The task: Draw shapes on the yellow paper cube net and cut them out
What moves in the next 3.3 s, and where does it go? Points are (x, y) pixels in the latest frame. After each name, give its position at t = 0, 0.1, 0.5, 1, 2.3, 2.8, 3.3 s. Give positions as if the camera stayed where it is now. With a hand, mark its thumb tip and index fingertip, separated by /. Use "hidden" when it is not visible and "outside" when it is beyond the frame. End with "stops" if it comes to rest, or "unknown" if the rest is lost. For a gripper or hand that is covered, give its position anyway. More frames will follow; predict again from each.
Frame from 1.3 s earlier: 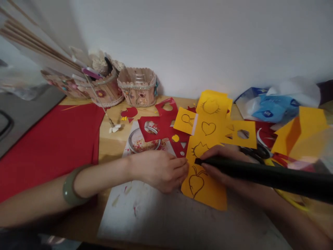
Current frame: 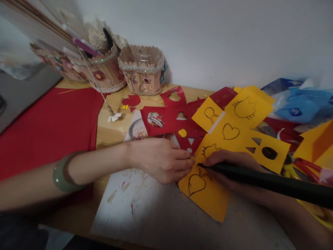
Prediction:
black marker pen: (265, 181) (265, 182) (263, 181) (262, 182) (263, 191) (258, 198) hidden
right hand: (208, 170)/(204, 166) (209, 170)/(204, 166) (207, 167)/(203, 166) (208, 167)/(204, 167) (209, 172)/(206, 173) (207, 172)/(205, 176) unknown

